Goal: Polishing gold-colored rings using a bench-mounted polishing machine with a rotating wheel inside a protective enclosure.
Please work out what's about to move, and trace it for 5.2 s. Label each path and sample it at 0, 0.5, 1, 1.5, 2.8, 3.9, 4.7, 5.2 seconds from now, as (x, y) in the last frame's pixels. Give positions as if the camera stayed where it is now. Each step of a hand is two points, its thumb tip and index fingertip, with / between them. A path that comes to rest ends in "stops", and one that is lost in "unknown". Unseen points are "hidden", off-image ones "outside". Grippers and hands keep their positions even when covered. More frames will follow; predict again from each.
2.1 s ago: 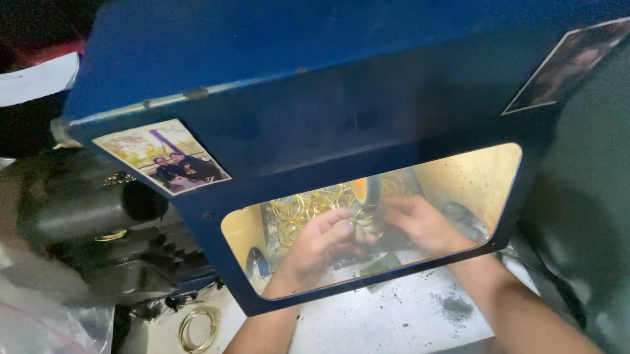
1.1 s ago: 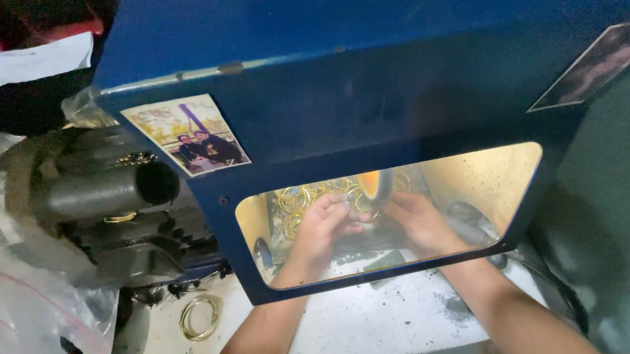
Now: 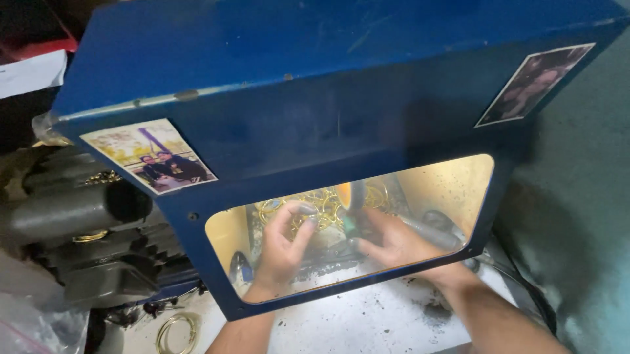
gold interlocked ring: (310, 216) (311, 216) (312, 217) (349, 222) (355, 216) (352, 217) (348, 226) (351, 219)
green polishing compound block: (350, 227) (346, 221) (361, 240) (360, 259) stops
left hand: (315, 220)/(315, 212) (312, 219)/(313, 215) (312, 219)/(313, 214) (340, 229)/(338, 220) (342, 223)/(347, 217) (338, 218)/(340, 210) (334, 227)/(336, 219) (337, 221)/(339, 212)
right hand: (344, 243)/(347, 213) (340, 230)/(338, 217) (355, 252)/(348, 229) (360, 229)/(354, 215) (365, 219)/(355, 207) (364, 220)/(356, 209) (357, 230)/(349, 227) (363, 217)/(356, 213)

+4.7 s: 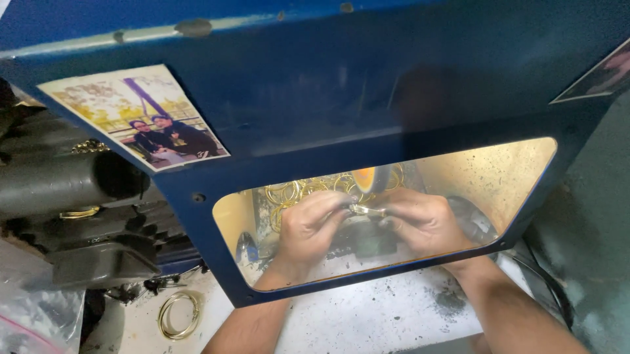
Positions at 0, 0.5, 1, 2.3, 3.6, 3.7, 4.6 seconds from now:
right hand: (377, 216)/(368, 212) (381, 200)/(372, 195) (373, 201)/(362, 194) (373, 201)/(363, 195) (384, 202)/(370, 191) (377, 201)/(365, 192) (385, 202)/(374, 196)

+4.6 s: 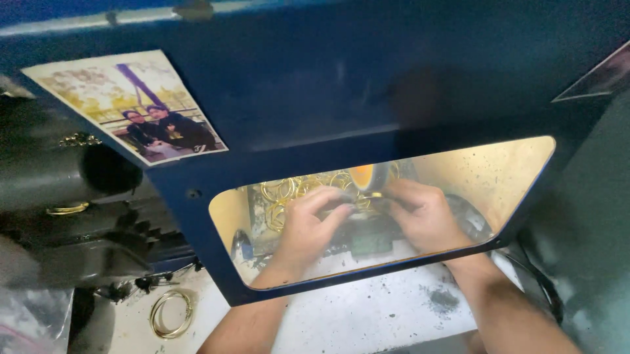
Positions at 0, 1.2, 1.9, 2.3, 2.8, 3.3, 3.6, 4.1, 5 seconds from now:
left hand: (351, 207)/(354, 198) (348, 215)/(353, 206) (345, 196)/(350, 194) (338, 197)/(344, 192) (345, 208)/(353, 198) (349, 199)/(357, 193) (348, 198)/(358, 196) (340, 195)/(349, 192) (353, 217)/(355, 208)
right hand: (381, 200)/(370, 194) (378, 205)/(373, 204) (374, 200)/(371, 188) (367, 202)/(360, 194) (378, 206)/(373, 204) (383, 199)/(371, 187) (383, 205)/(372, 191) (375, 204)/(365, 196) (381, 206)/(371, 206)

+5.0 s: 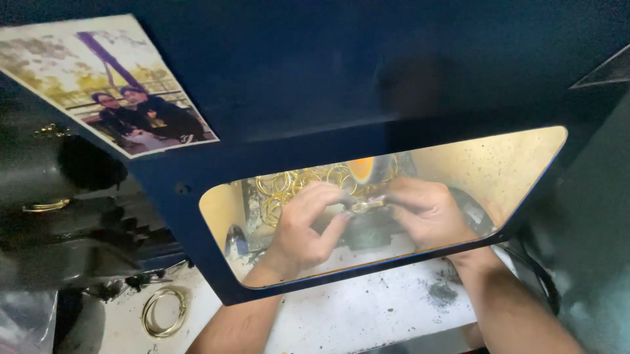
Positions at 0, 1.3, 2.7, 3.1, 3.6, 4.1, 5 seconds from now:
left hand: (352, 212)/(354, 202) (345, 204)/(349, 199) (358, 190)/(342, 192) (356, 189)/(342, 189) (360, 193)/(350, 194) (363, 193)/(347, 196) (355, 192)/(340, 198)
right hand: (381, 200)/(370, 200) (378, 215)/(372, 207) (361, 208)/(364, 198) (363, 209)/(364, 196) (369, 222)/(367, 212) (365, 209)/(366, 205) (363, 202)/(359, 199)

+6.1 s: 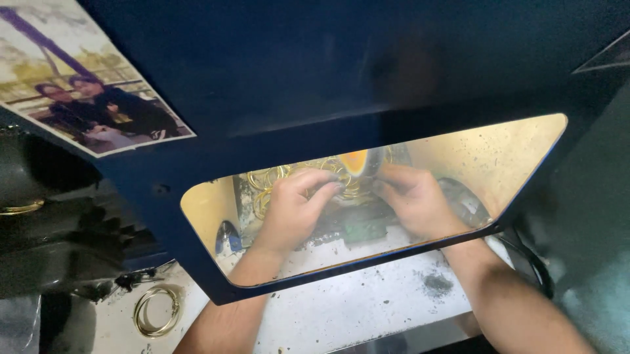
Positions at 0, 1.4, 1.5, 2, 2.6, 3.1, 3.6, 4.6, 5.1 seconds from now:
left hand: (337, 184)/(343, 182) (330, 182)/(343, 179) (342, 192)/(351, 181) (342, 188)/(346, 177) (334, 180)/(342, 174) (341, 198)/(345, 185) (341, 184)/(347, 180) (347, 198)/(357, 193) (333, 179)/(339, 171)
right hand: (372, 185)/(360, 177) (366, 182)/(356, 175) (374, 183)/(363, 176) (371, 188)/(361, 171) (369, 185)/(355, 173) (375, 196)/(365, 192) (372, 187)/(359, 174) (370, 186)/(363, 177) (366, 181)/(355, 177)

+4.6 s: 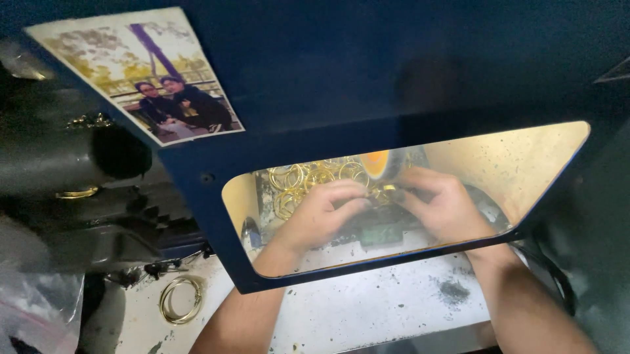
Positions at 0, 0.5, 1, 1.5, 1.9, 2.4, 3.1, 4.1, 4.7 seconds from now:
gold interlocked ring: (382, 194) (372, 188) (377, 190) (377, 195) (373, 194) (379, 194) (373, 196) (367, 187) (376, 268)
left hand: (366, 199)/(376, 196) (352, 181)/(359, 174) (356, 183)/(366, 176) (361, 191)/(362, 173) (374, 207)/(371, 193) (365, 195)/(365, 186) (361, 195)/(365, 182) (352, 182)/(353, 172) (370, 257)/(377, 250)
right hand: (389, 190)/(382, 181) (384, 184)/(374, 181) (389, 185)/(380, 178) (388, 204)/(383, 199) (373, 214)/(373, 205) (395, 190)/(389, 180) (386, 195)/(384, 191) (377, 186)/(368, 179) (388, 290)/(409, 284)

